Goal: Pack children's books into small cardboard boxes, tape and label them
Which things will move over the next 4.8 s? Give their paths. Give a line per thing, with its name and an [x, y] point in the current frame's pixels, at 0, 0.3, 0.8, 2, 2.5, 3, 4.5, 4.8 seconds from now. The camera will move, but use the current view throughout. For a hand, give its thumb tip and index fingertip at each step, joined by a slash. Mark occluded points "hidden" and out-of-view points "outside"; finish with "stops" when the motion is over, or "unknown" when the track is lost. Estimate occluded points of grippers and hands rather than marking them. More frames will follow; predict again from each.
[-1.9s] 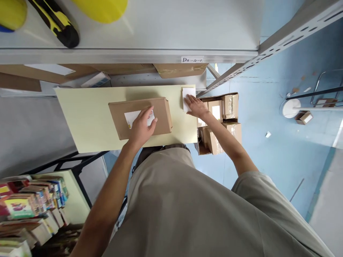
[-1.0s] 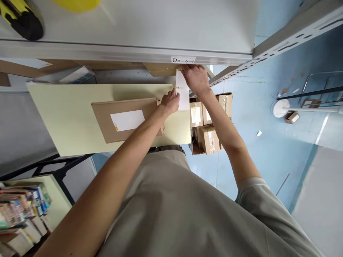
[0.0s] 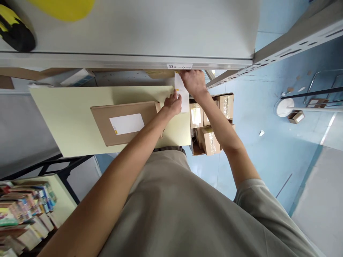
white adhesive label: [182, 92] [183, 90] [195, 104] [43, 175] [41, 153] [62, 153] [126, 138] [119, 151]
left hand: [182, 108]/[180, 94] [189, 112]/[182, 94] [182, 114]/[181, 102] outside/[17, 189] outside/[8, 141] unknown
right hand: [181, 72]/[183, 75] [188, 71]/[189, 73] [210, 109]/[205, 108] outside outside/[28, 175] [15, 179]/[53, 172] [130, 142]/[141, 142] [124, 166]/[127, 167]

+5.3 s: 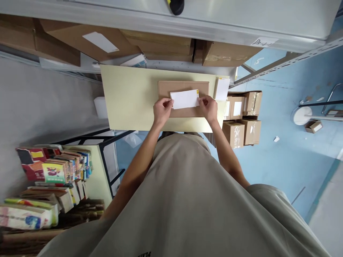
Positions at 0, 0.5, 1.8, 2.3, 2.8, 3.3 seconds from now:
left hand: [173, 100]/[172, 102] [170, 100]/[170, 102] [170, 100]/[171, 102] [170, 101]/[170, 103] [170, 107]/[169, 102] [172, 103]/[169, 103]
right hand: [196, 95]/[198, 102] [195, 98]/[196, 103] [176, 110]/[184, 95] [174, 109]/[174, 95] [172, 108]/[169, 95] [177, 114]/[179, 101]

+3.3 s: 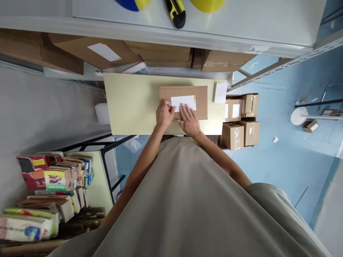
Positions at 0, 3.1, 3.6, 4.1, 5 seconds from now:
small brown cardboard box: [184, 103] [253, 111] [262, 103] [255, 107] [255, 107]
white adhesive label: [183, 104] hidden [264, 103] [256, 107] [256, 107]
left hand: [173, 107]/[171, 107] [255, 99]/[257, 94] [249, 99]/[252, 89] [239, 109]/[241, 104] [90, 183]/[98, 173]

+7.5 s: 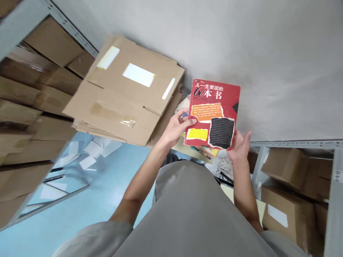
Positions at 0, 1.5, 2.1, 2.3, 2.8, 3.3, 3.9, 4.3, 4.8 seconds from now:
red paperback book: [212, 114] [176, 124] outside outside outside outside outside outside outside
left hand: [199, 120]/[194, 113] [162, 114]/[172, 116] outside outside outside outside [294, 254]/[281, 241] outside/[275, 251] outside/[267, 254]
right hand: [241, 127]/[227, 126] [198, 139]/[203, 131] outside outside outside outside outside outside outside

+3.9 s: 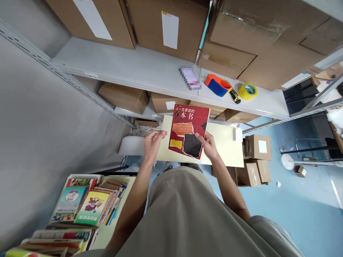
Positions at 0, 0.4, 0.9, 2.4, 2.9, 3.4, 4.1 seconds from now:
red paperback book: [189, 131] [187, 133] [177, 131] [180, 139] [183, 137] [188, 144] [180, 146]
left hand: [165, 131]/[163, 134] [171, 137]/[174, 137] [182, 143]/[179, 142] [172, 141]/[169, 135] [177, 145]/[176, 142] [182, 157]/[182, 149] [166, 145]/[163, 140]
right hand: [196, 133]/[194, 135] [196, 137]/[193, 136] [173, 145]/[178, 133] [188, 140]/[187, 139] [187, 141]/[185, 138] [188, 141]/[186, 135] [193, 146]/[194, 141]

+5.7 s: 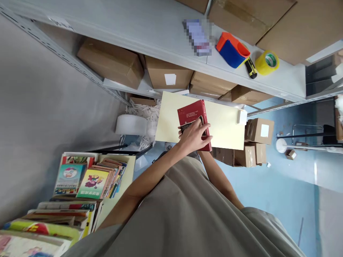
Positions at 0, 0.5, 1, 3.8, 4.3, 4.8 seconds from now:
red paperback book: [195, 124] [181, 125] [174, 107] [172, 112] [172, 112] hidden
white foam wrap roll: [131, 125] [131, 125] [131, 125] [110, 121] [109, 118] [172, 104]
left hand: [210, 135]/[210, 127] [171, 128]/[170, 125] [165, 113]/[165, 111] [136, 128]/[138, 129] [110, 130]/[123, 129] [158, 130]/[175, 124]
right hand: [184, 126]/[186, 124] [190, 124]/[193, 126] unknown

